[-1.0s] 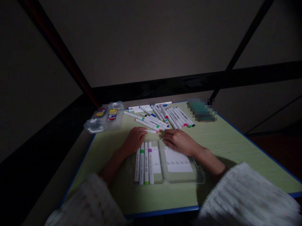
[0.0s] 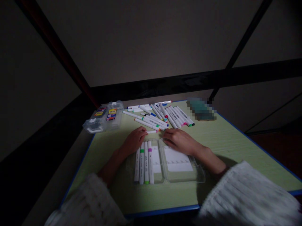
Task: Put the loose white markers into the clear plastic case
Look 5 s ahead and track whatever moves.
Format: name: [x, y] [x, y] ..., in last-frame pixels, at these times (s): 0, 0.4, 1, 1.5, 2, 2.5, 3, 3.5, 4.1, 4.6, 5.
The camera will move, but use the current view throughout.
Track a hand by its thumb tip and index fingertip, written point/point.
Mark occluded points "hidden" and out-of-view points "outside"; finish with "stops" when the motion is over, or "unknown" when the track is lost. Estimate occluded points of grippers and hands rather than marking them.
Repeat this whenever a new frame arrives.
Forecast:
white marker with pink end: [149, 132] [149, 131] [149, 129] [151, 129] [155, 135] [154, 132] [152, 130] [148, 130] [151, 139] [151, 142] [151, 145]
left hand: [145, 135]/[149, 136] [145, 135]/[149, 136] [145, 134]/[149, 134] [146, 136]/[151, 134] [152, 141]/[155, 141] [147, 134]/[147, 132] [145, 129]/[142, 128] [144, 130]/[141, 122] [142, 134]/[146, 126] [144, 135]/[147, 128] [144, 136]/[148, 130]
right hand: [165, 140]/[166, 141] [165, 140]/[166, 141] [165, 140]/[164, 140] [163, 139]/[158, 129] [164, 138]/[160, 135] [166, 135]/[163, 132] [167, 134]/[164, 131] [163, 142]/[159, 136] [159, 156]/[155, 150] [158, 161]/[154, 154] [157, 163]/[153, 156]

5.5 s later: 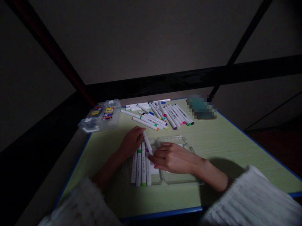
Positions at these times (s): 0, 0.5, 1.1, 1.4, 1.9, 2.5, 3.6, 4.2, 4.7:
left hand: [142, 135]/[147, 131] [141, 137]/[146, 132] [142, 135]/[147, 132] [144, 133]/[145, 131] [144, 135]/[146, 133] [147, 139]/[147, 134] [144, 135]/[147, 133] [146, 135]/[148, 136] [147, 136]/[149, 137]
right hand: [154, 166]/[150, 159] [154, 167]/[149, 159] [155, 163]/[153, 161] [155, 163]/[153, 163] [156, 164]/[154, 163] [156, 164]/[155, 165] [156, 165]/[154, 164] [155, 170]/[154, 168] [155, 170]/[156, 170]

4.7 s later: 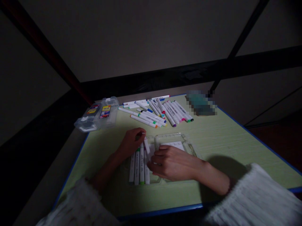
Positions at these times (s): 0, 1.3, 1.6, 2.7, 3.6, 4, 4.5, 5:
white marker with pink end: [148, 151] [149, 154] [149, 154] [149, 154] [151, 156] stops
left hand: [144, 134]/[147, 135] [146, 137]/[148, 137] [146, 137]/[148, 137] [147, 138]/[148, 137] [149, 139]/[147, 140] stops
right hand: [153, 170]/[154, 169] [153, 178]/[155, 171] [153, 178]/[155, 171] [154, 180]/[156, 171] [153, 182]/[155, 174] [153, 184]/[157, 176] stops

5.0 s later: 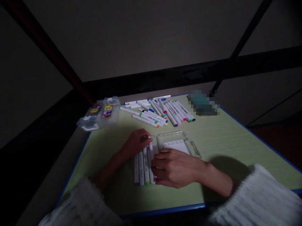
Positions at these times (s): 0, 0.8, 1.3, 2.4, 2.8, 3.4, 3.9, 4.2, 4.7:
right hand: [155, 184]/[159, 176] [155, 184]/[160, 173] [156, 183]/[160, 173] [157, 185]/[160, 174] [157, 185]/[159, 174] [156, 184]/[158, 171] [156, 184]/[156, 169] stops

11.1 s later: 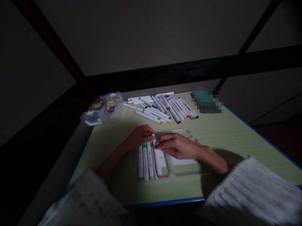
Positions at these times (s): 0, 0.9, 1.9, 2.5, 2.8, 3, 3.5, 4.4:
left hand: [154, 138]/[155, 136] [153, 138]/[155, 137] [152, 137]/[156, 137] [153, 139]/[155, 137] [154, 145]/[156, 137] [154, 147]/[157, 138] [161, 164]/[159, 138] [161, 165]/[159, 140]
right hand: [162, 151]/[154, 152] [159, 151]/[155, 154] [157, 151]/[158, 154] [158, 151]/[159, 154] [160, 150]/[161, 155] [162, 149]/[159, 154] [164, 148]/[157, 152] [164, 148]/[156, 151]

